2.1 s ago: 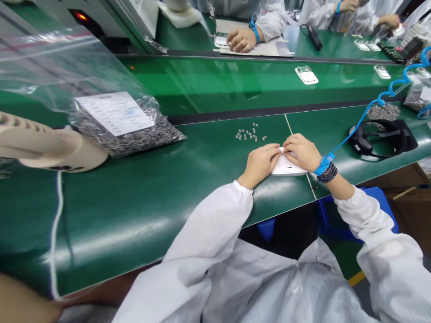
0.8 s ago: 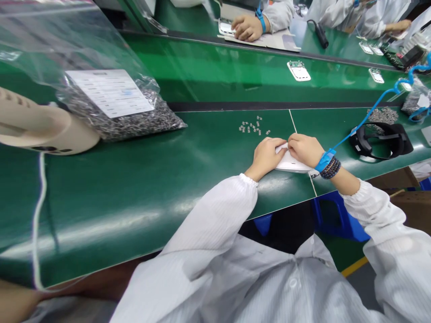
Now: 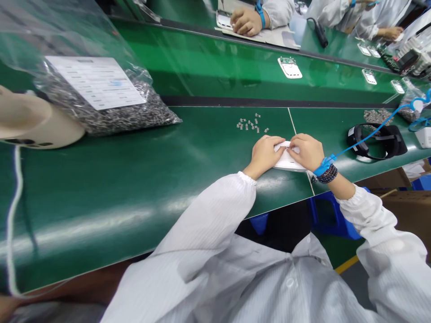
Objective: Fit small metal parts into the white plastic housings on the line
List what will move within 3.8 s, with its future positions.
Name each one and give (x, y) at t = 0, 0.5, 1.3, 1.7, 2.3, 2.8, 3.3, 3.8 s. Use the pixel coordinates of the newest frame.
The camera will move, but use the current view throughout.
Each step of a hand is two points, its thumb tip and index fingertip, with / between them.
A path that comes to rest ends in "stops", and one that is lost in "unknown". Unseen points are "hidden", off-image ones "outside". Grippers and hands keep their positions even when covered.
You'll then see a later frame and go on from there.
left hand: (282, 147)/(287, 143) (280, 151)/(287, 148) (281, 151)/(289, 150) (282, 152)/(287, 152) (283, 153)/(285, 154) (283, 154)/(285, 154) (281, 149)/(285, 145) (282, 149)/(285, 149)

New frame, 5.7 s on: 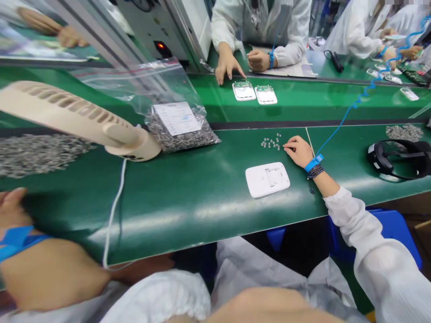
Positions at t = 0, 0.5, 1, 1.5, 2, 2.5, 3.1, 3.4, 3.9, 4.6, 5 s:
white plastic housing: (267, 179) (267, 179) (267, 179) (271, 180) (267, 177) (265, 178) (266, 174) (269, 175) (227, 181) (128, 189) (123, 190)
right hand: (285, 149)/(282, 148) (289, 147)/(285, 146) (282, 153)/(279, 154) (271, 170)/(269, 174) (268, 167)/(267, 172) (270, 171)/(270, 177) (273, 168)/(266, 162) (272, 165)/(268, 163) (282, 151)/(278, 153) stops

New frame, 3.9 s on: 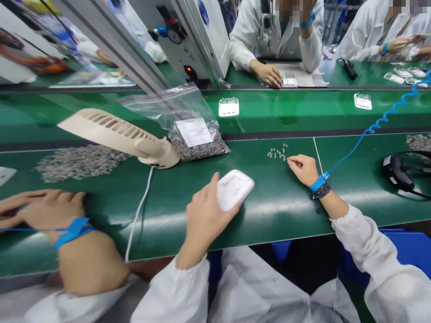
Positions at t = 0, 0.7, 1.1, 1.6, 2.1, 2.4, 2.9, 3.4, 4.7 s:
white plastic housing: (232, 190) (150, 193) (144, 195) stops
left hand: (236, 199)/(218, 173) (171, 190)/(126, 180) (246, 180)/(239, 163) (267, 155)/(264, 143) (260, 153)/(257, 141) (264, 154)/(262, 144) (271, 158)/(274, 149) (275, 168)/(280, 143) (274, 165)/(278, 145)
right hand: (289, 161)/(285, 163) (288, 163)/(284, 163) (289, 162)/(285, 162) (295, 154)/(291, 153) (296, 143)/(293, 143) (295, 148)/(292, 147) (286, 159)/(283, 153) (285, 160)/(280, 154) (289, 159)/(283, 152)

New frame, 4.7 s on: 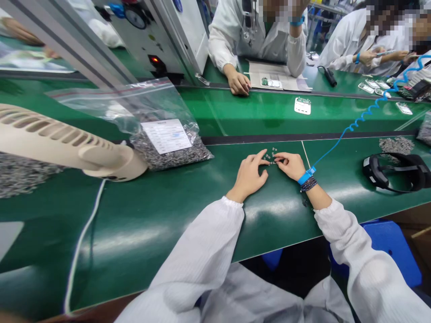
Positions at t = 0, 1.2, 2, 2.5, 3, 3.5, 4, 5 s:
left hand: (264, 171)/(267, 149) (264, 170)/(267, 150) (258, 164)/(259, 150) (258, 165)/(261, 153) (258, 164)/(262, 156) (269, 171)/(275, 158) (268, 168)/(271, 156) (267, 169)/(271, 155)
right hand: (279, 163)/(272, 156) (279, 164)/(272, 158) (283, 158)/(279, 154) (280, 160)/(278, 156) (280, 160)/(277, 158) (264, 167)/(264, 167) (266, 166)/(265, 163) (268, 167)/(266, 160)

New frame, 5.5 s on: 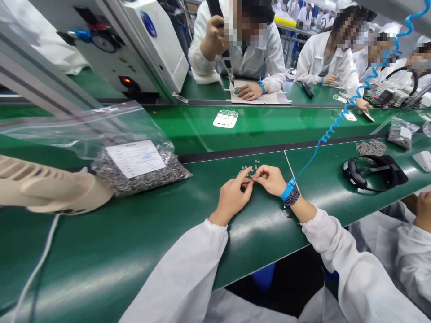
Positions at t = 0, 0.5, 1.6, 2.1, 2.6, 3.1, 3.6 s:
right hand: (253, 179)/(255, 178) (252, 179)/(253, 177) (253, 180)/(251, 177) (252, 180)/(258, 180) (254, 181)/(265, 181) (254, 182)/(264, 181) (253, 180)/(254, 177)

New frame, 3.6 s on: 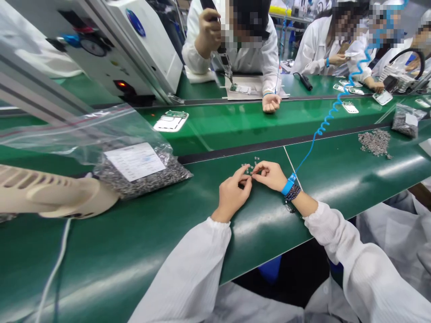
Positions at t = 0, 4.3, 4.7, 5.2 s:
right hand: (252, 176)/(253, 174) (232, 175)/(234, 170) (248, 177)/(248, 175) (250, 162)/(252, 162)

